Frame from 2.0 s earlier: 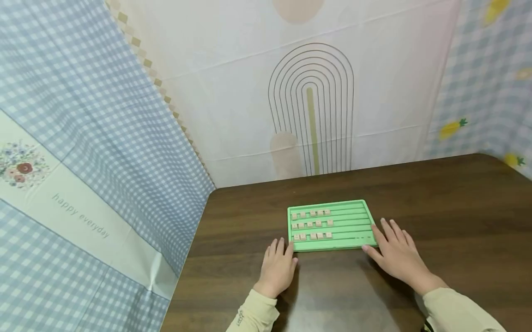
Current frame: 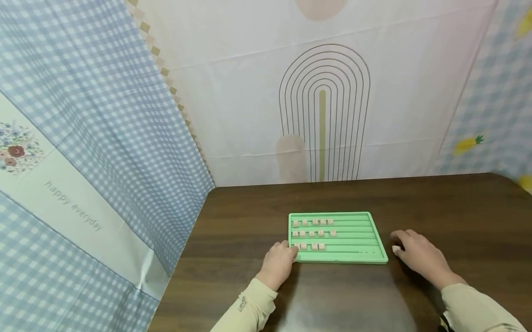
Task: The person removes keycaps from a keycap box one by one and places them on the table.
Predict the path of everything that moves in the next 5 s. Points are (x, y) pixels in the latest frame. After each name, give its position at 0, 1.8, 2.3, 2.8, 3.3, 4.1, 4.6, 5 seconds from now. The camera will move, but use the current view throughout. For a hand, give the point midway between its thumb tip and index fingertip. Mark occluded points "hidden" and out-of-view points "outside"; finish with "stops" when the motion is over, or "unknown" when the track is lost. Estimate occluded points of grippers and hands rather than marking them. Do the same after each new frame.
pale pink keycap: (322, 246) (407, 239) (410, 250) stops
pale pink keycap: (315, 246) (315, 246) (315, 246) (315, 246) (314, 248) (328, 236) (411, 235) (420, 251)
right hand: (392, 244) (405, 240) (407, 253) (386, 240) (316, 247) (330, 237) (407, 237) (420, 251)

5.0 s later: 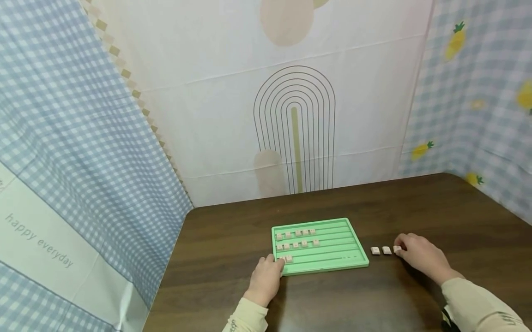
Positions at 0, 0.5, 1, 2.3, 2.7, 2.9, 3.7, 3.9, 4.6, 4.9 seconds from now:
pale pink keycap: (289, 258) (289, 258) (289, 258) (321, 241) (396, 236) (405, 244) stops
right hand: (396, 249) (393, 245) (327, 241) (322, 240) (391, 236) (401, 244) (373, 234) (338, 235) (284, 257) (285, 254)

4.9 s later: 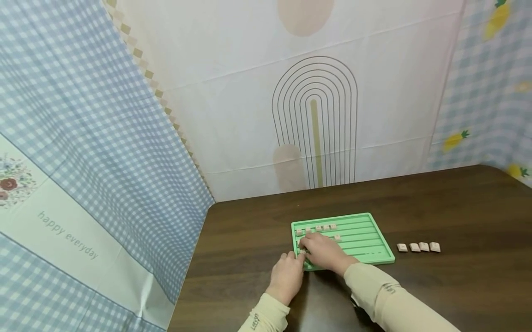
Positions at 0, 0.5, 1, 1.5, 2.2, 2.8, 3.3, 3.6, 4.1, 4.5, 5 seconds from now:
pale pink keycap: (303, 252) (387, 220) (450, 247) stops
pale pink keycap: (338, 238) (338, 238) (338, 238) (338, 238) (338, 238) (344, 237) (405, 258) stops
right hand: (306, 249) (385, 220) (446, 247) (442, 241) (339, 235) (344, 238) (402, 258) (403, 263) (371, 243) (325, 238) (323, 238)

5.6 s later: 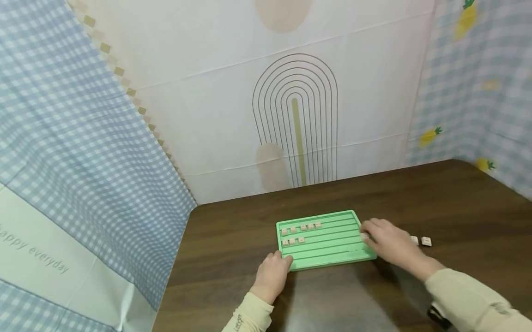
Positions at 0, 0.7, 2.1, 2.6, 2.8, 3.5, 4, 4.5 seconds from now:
pale pink keycap: (364, 235) (402, 254) stops
pale pink keycap: (302, 240) (302, 240) (299, 240) (315, 234) (357, 230) (412, 254) stops
right hand: (362, 238) (399, 253) (299, 238) (316, 234) (354, 232) (409, 257) (389, 241) (306, 240)

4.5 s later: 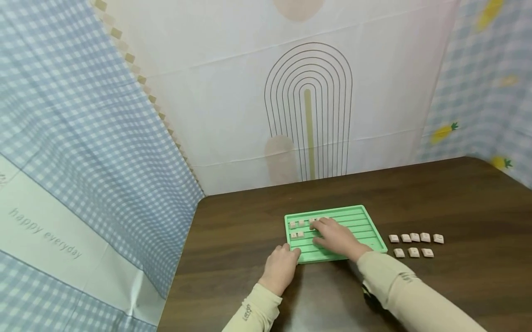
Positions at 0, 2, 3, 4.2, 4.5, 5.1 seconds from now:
pale pink keycap: (300, 234) (442, 253) stops
pale pink keycap: (293, 235) (293, 235) (294, 236) (376, 224) (445, 238) (452, 250)
right hand: (314, 234) (438, 254) (299, 234) (374, 225) (436, 237) (447, 250)

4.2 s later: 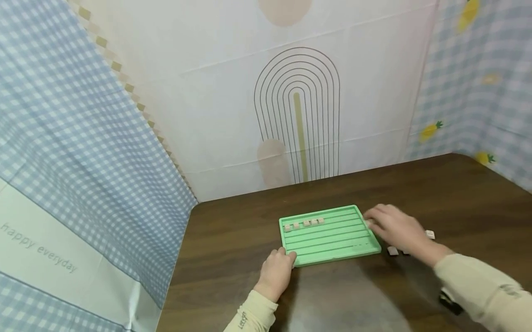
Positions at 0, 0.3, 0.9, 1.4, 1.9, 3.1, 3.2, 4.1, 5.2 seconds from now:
pale pink keycap: (368, 223) (435, 234) (442, 245) stops
pale pink keycap: (321, 220) (321, 220) (321, 220) (321, 220) (321, 221) (394, 262) (396, 264) hidden (396, 265)
pale pink keycap: (314, 221) (314, 221) (314, 221) (314, 221) (314, 221) (314, 221) (314, 221) (314, 221) (351, 219)
right hand: (366, 223) (426, 233) (438, 245) (385, 218) (321, 220) (391, 260) (392, 263) (321, 221) (350, 222)

